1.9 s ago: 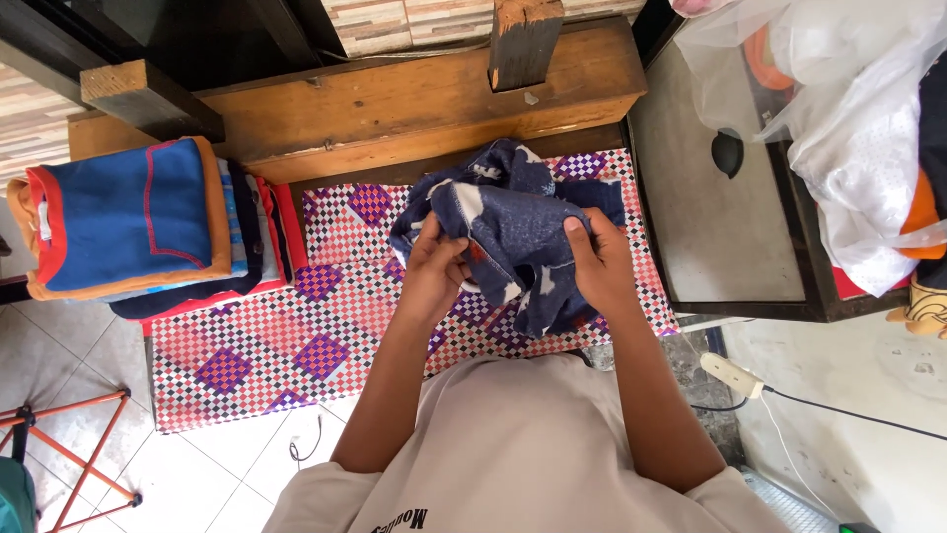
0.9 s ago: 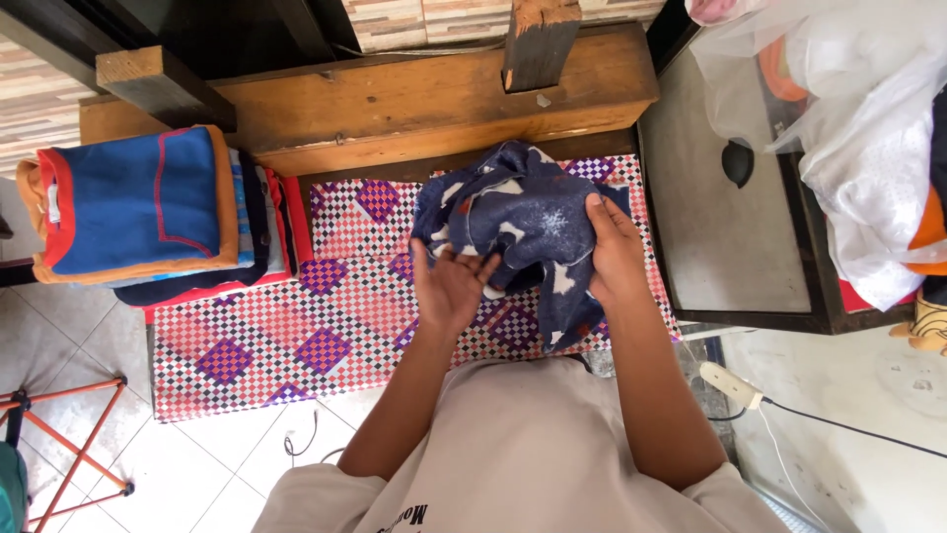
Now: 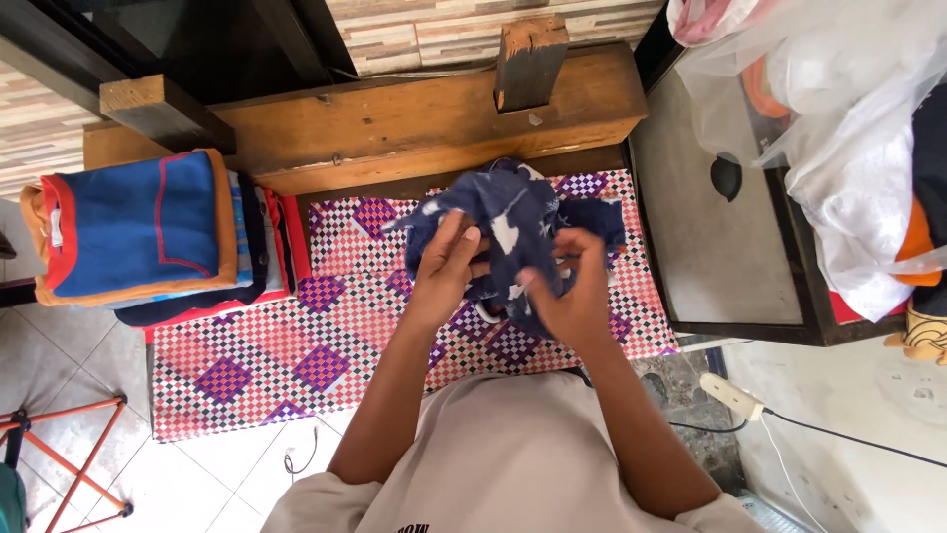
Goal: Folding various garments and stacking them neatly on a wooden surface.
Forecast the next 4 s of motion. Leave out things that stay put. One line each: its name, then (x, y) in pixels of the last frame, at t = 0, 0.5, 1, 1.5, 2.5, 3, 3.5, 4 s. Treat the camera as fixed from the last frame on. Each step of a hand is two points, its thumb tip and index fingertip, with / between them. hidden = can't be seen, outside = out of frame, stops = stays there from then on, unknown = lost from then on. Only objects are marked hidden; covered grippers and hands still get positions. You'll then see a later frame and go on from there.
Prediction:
navy fleece top with polar bear print: (506, 237) (499, 230) (501, 241) (499, 239) (496, 237) (494, 237) (501, 258) (524, 272)
left hand: (477, 230)/(480, 196) (459, 245)/(454, 240) (436, 247)/(446, 253) (445, 243)/(465, 255) (463, 245)/(479, 249) (493, 271)/(521, 302) (451, 269)/(424, 245) (481, 264)/(472, 239)
right hand: (519, 273)/(563, 234) (550, 272)/(555, 266) (545, 288)/(547, 277) (552, 279)/(553, 278) (541, 274)/(547, 270) (539, 298)/(525, 279) (541, 347)/(553, 308) (528, 331)/(525, 285)

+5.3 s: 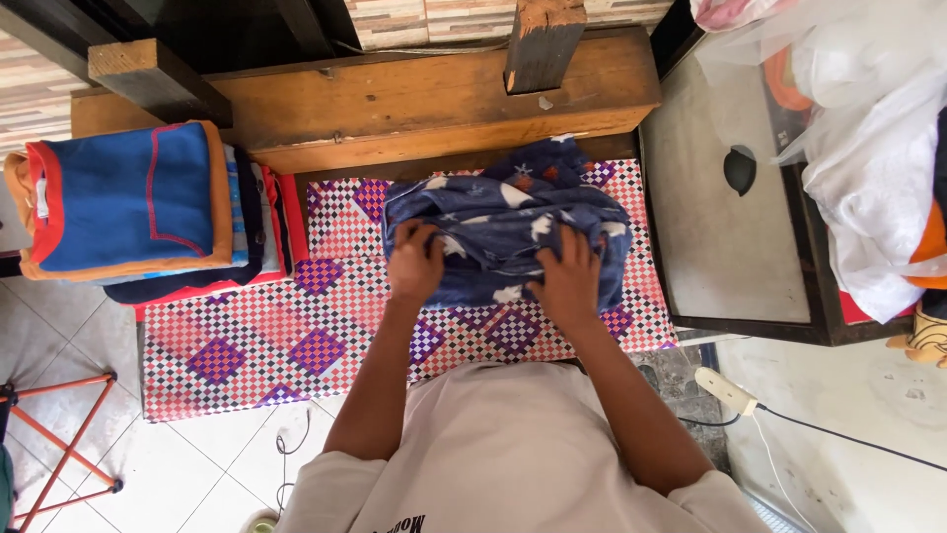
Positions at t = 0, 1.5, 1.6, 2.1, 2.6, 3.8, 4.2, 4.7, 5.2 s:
navy fleece top with polar bear print: (506, 234) (482, 245) (481, 241) (485, 251) (488, 252) (493, 252) (505, 249) (501, 249) (494, 249)
left hand: (440, 243)/(437, 233) (393, 240)/(372, 231) (384, 247)/(335, 227) (430, 249)/(448, 224) (425, 246)/(424, 215) (364, 234)/(356, 245) (471, 263)/(471, 203) (473, 245)/(482, 222) (486, 252)/(498, 222)
right hand: (530, 286)/(540, 258) (529, 265)/(526, 227) (508, 276)/(496, 225) (499, 253)/(499, 190) (501, 254)/(535, 238) (637, 190)/(648, 173) (498, 251)/(496, 206) (512, 235)/(502, 216) (506, 249)/(502, 229)

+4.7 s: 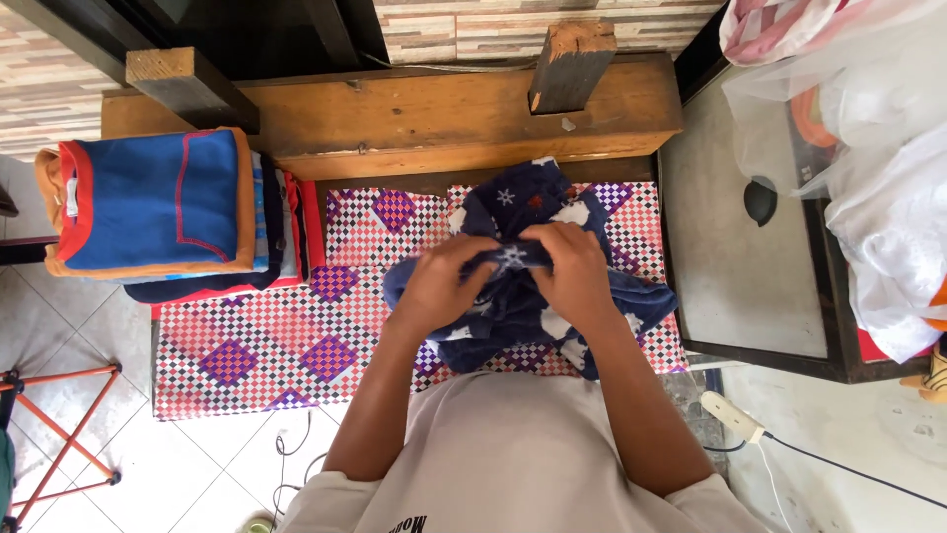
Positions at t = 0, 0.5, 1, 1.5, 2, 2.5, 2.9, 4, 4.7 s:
left hand: (494, 266)/(504, 245) (506, 274)/(520, 245) (539, 283)/(539, 210) (503, 248)/(494, 200) (428, 197)/(436, 195) (479, 219)/(467, 167) (445, 276)/(443, 229) (390, 292)/(373, 273) (411, 250)/(383, 239)
right hand: (531, 257)/(523, 238) (526, 272)/(524, 252) (570, 261)/(561, 242) (557, 265)/(559, 276) (579, 271)/(578, 276) (626, 237)/(654, 206) (588, 296)/(578, 282) (545, 323)/(548, 312) (488, 289)/(481, 282)

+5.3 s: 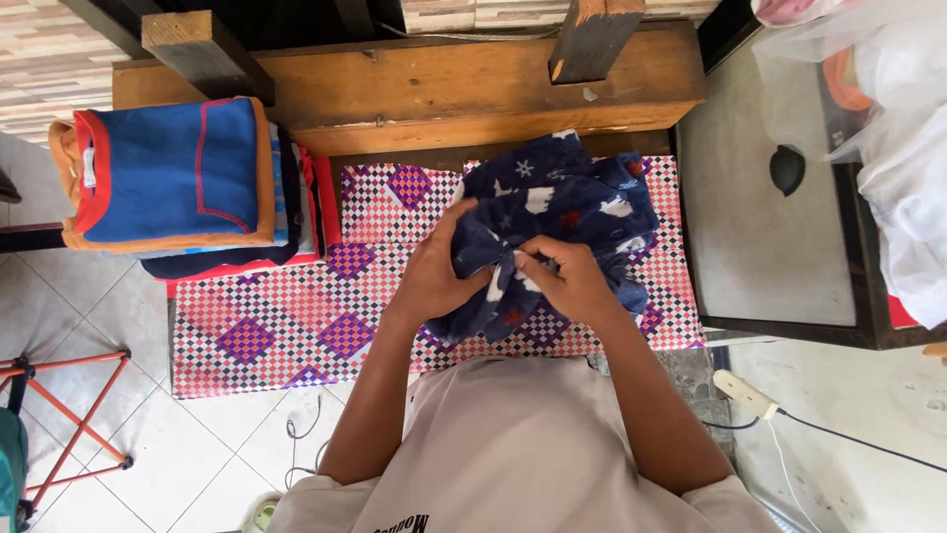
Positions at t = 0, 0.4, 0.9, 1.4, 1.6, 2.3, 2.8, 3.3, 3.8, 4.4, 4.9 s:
left hand: (496, 274)/(481, 198) (525, 281)/(514, 244) (503, 255)/(507, 247) (514, 263)/(520, 257) (515, 269)/(523, 257) (501, 282)/(516, 261) (486, 268)/(489, 253) (494, 258)/(497, 263) (505, 270)/(500, 260) (505, 275)/(516, 261) (517, 282)/(519, 266)
right hand: (517, 259)/(514, 268) (538, 274)/(541, 248) (527, 268)/(518, 261) (530, 267)/(525, 263) (524, 270)/(523, 268) (521, 262)/(530, 276) (515, 295)/(514, 279) (529, 287)/(526, 273) (537, 277)/(530, 273) (536, 281)/(532, 272) (529, 285)/(537, 289)

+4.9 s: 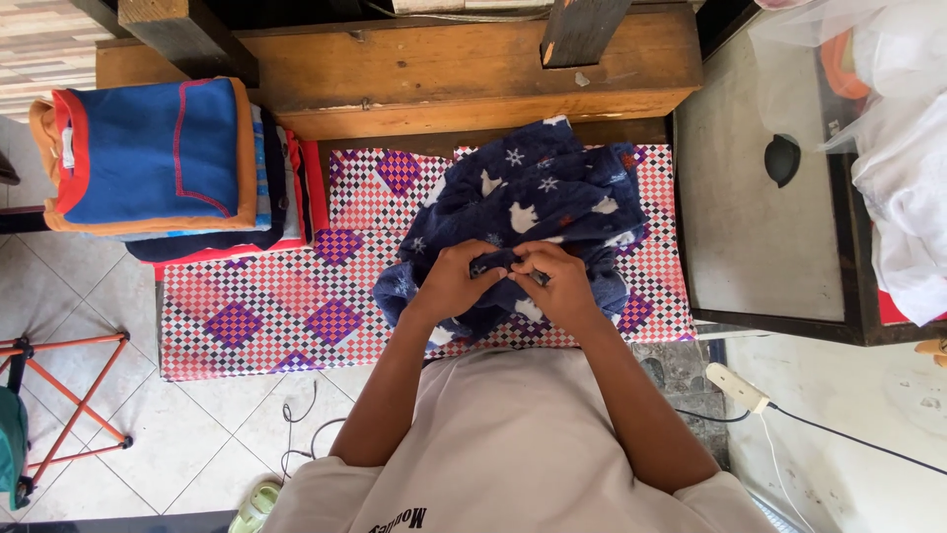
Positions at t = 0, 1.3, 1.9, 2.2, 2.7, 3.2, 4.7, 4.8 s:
navy fleece top with polar bear print: (518, 231) (514, 233) (503, 232) stops
left hand: (499, 268)/(503, 251) (495, 253)/(509, 228) (486, 261)/(495, 234) (501, 253)/(507, 236) (520, 251)/(528, 251) (524, 254)/(531, 246) (507, 252)/(519, 223) (534, 237)/(549, 222)
right hand: (513, 272)/(520, 275) (539, 294)/(544, 268) (597, 268)/(597, 249) (558, 269)/(552, 239) (557, 253)/(541, 255) (543, 257)/(541, 251) (583, 262)/(582, 254) (576, 272)/(584, 267)

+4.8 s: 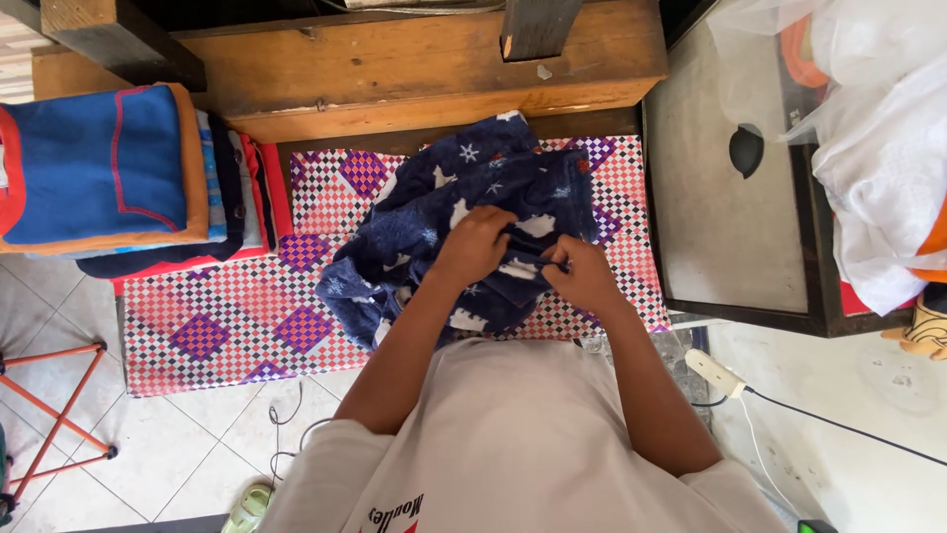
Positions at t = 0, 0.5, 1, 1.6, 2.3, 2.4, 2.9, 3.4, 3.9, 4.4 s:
navy fleece top with polar bear print: (466, 231) (466, 228) (468, 224) (466, 228) (477, 230) (480, 231) (488, 246) (498, 135) (477, 206) (469, 223)
left hand: (503, 234)/(517, 219) (519, 228)/(522, 220) (526, 242)/(531, 231) (525, 244)/(532, 233) (446, 219)/(450, 209) (382, 227)/(384, 211) (422, 256)/(416, 237) (320, 177)/(312, 152) (424, 270)/(392, 241) (421, 256)/(414, 241)
right hand: (546, 268)/(553, 263) (546, 260)/(541, 242) (544, 245)/(541, 239) (540, 255)/(542, 252) (573, 293)/(569, 281) (585, 320)/(581, 301) (568, 217)/(574, 212) (692, 171)/(708, 165) (568, 264)/(606, 234) (547, 266)/(550, 237)

